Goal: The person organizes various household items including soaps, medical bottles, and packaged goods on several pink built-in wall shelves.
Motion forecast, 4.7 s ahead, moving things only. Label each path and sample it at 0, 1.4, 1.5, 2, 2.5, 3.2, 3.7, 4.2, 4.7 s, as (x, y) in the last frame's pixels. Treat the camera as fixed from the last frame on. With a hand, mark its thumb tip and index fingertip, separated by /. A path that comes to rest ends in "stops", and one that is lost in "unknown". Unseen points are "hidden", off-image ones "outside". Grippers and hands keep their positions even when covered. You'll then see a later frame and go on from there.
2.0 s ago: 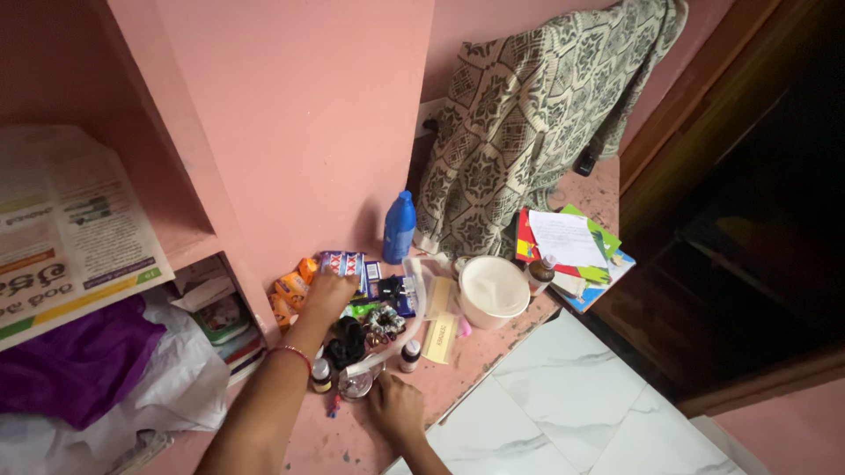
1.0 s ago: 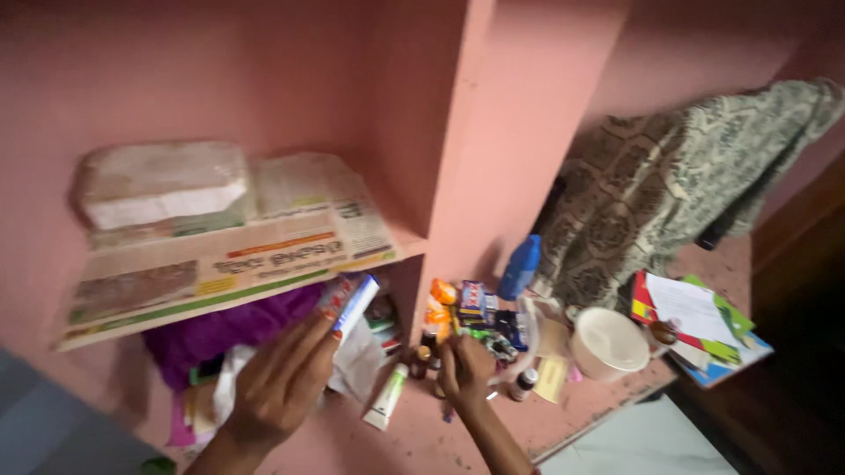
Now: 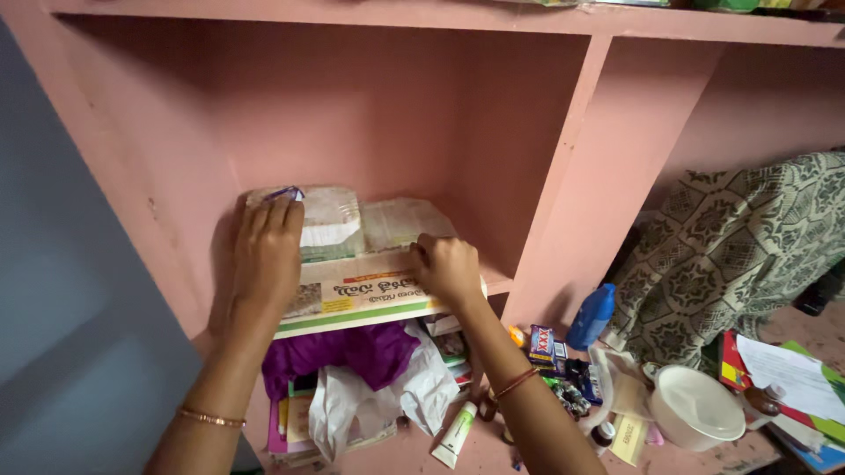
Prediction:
purple XXX soap bar: (283, 202) (267, 202) (267, 201) (272, 195) (273, 186) (267, 185) stops
left hand: (289, 222)/(295, 202) (331, 231)/(310, 214) (332, 234)/(309, 219) (292, 203)/(271, 200) (285, 195)/(264, 194) (289, 199)/(263, 200) (287, 198)/(261, 200) (289, 203)/(259, 194) (293, 209)/(266, 197)

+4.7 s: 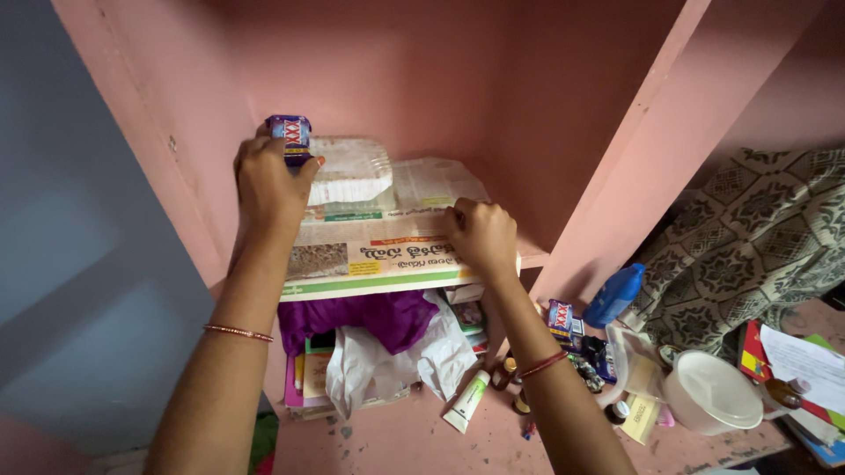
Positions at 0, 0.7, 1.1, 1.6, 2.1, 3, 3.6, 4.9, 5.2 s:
left hand: (318, 162)/(289, 148) (313, 159)/(291, 154) (318, 160)/(285, 150) (306, 158)/(282, 140) (298, 156)/(286, 150) (304, 162)/(294, 151) (459, 196)/(456, 189) (466, 223)/(455, 219) (463, 226)/(454, 223)
right hand: (451, 210)/(456, 217) (451, 209)/(456, 216) (449, 212)/(455, 218) (453, 211)/(456, 218) (451, 210)/(455, 217) (448, 213)/(454, 220) (468, 194)/(471, 201) (531, 330)/(576, 335) (548, 329)/(571, 340)

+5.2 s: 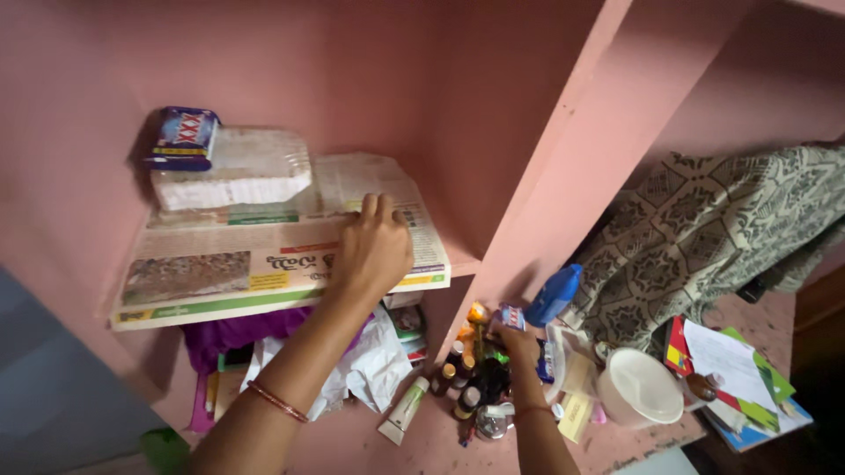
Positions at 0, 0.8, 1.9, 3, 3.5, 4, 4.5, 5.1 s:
purple XXX soap bar: (511, 318) (546, 299) (361, 209) (181, 114) stops
purple XXX soap bar: hidden (508, 316) (331, 232) (341, 238) stops
left hand: (397, 231)/(388, 228) (380, 232)/(376, 231) (312, 245)/(302, 245) (317, 231)/(323, 237) (319, 228)/(325, 232) (337, 246)/(330, 247) (339, 250)/(329, 247) (341, 258)/(330, 254)
right hand: (493, 326)/(516, 336) (524, 339)/(524, 326) (350, 240)/(395, 226) (141, 127)/(201, 128) (181, 95)/(236, 99) (270, 122)/(315, 117) (265, 142)/(296, 114) (285, 162)/(297, 119)

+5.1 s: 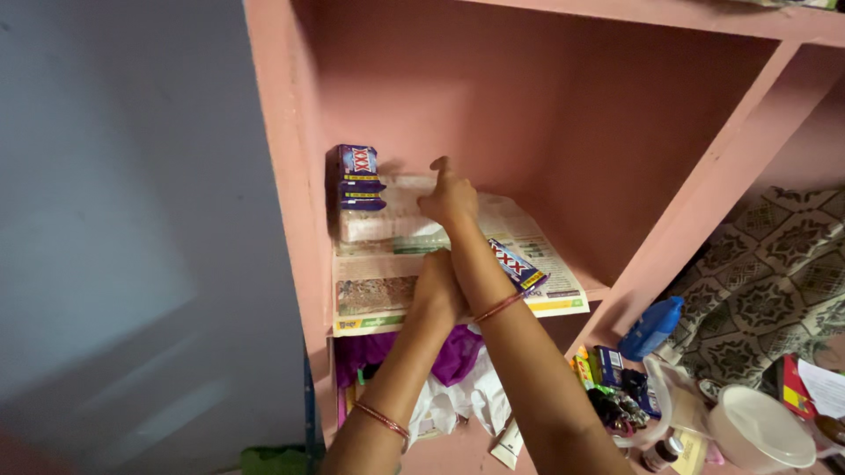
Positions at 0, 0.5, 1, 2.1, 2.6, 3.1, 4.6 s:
purple XXX soap bar: (514, 267) (514, 267) (514, 267) (514, 267) (492, 261) (479, 233) (492, 243)
left hand: (474, 285)/(463, 281) (472, 261)/(466, 260) (466, 254)/(466, 253) (477, 264)/(466, 263) (455, 272)/(452, 263) (391, 200)/(337, 161) (374, 191)/(345, 163)
right hand: (425, 202)/(437, 166) (386, 172)/(398, 152) (349, 215)/(376, 155) (352, 193)/(377, 142) (480, 276)/(503, 237) (457, 239)/(492, 217) (386, 185)/(378, 168)

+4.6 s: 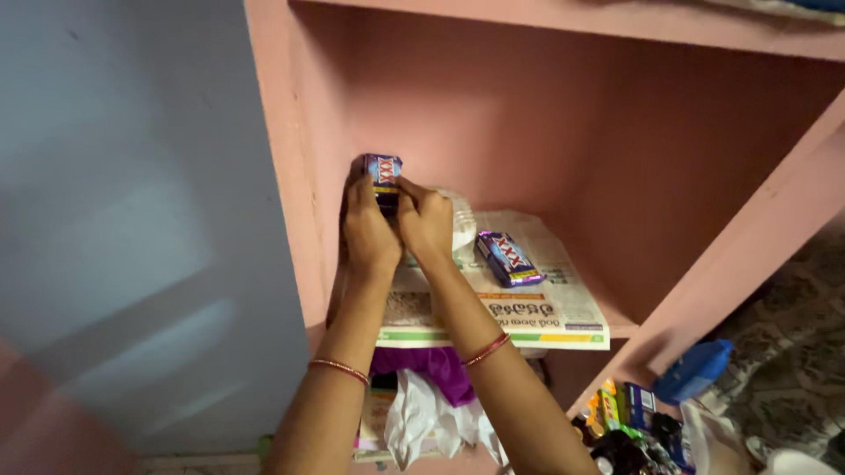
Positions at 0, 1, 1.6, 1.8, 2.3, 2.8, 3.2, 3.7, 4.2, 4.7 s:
purple XXX soap bar: (383, 174) (382, 179) (382, 178) (382, 177) (386, 178) (382, 180) (376, 177) (368, 188) stops
purple XXX soap bar: (510, 259) (510, 259) (510, 259) (510, 259) (510, 259) (510, 259) (488, 258) (499, 250) (412, 172) (371, 157)
left hand: (394, 198)/(368, 170) (403, 203)/(375, 175) (404, 206)/(366, 172) (401, 204)/(359, 168) (405, 206)/(371, 177) (400, 203)/(383, 177) (382, 209)/(379, 185) (431, 235)/(444, 230) (439, 265)/(446, 253) (449, 256)/(451, 252)
right hand: (406, 193)/(401, 176) (412, 191)/(406, 176) (436, 190)/(433, 176) (428, 195)/(429, 179) (422, 196)/(418, 180) (435, 187)/(435, 175) (496, 226)/(507, 218) (499, 259)/(524, 234) (417, 180)/(444, 167) (371, 157)/(404, 142)

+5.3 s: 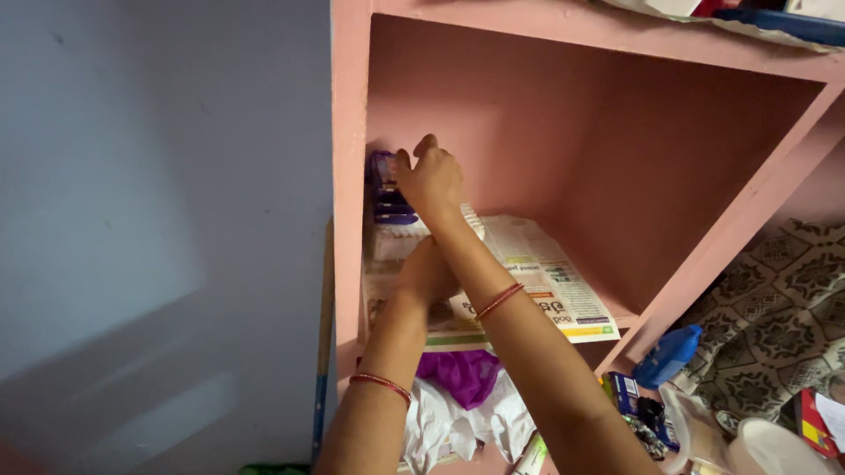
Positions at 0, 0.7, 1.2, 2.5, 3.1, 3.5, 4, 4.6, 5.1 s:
purple XXX soap bar: (623, 392) (623, 392) (623, 392) (623, 392) (623, 392) (619, 396) (628, 383) (717, 391) (704, 387)
left hand: (461, 263)/(462, 257) (458, 264)/(461, 258) (452, 262)/(456, 257) (656, 416)/(659, 413) (625, 352)/(619, 351) (631, 350)/(621, 338) (633, 347)/(624, 337) (683, 386)/(676, 386) (662, 383)/(665, 391)
right hand: (401, 152)/(421, 151) (420, 169)/(430, 152) (543, 283)/(550, 266) (745, 459)/(736, 449) (645, 404)/(653, 393) (609, 391)/(636, 372) (611, 387)/(647, 363) (716, 409)/(739, 363) (729, 418)/(749, 360)

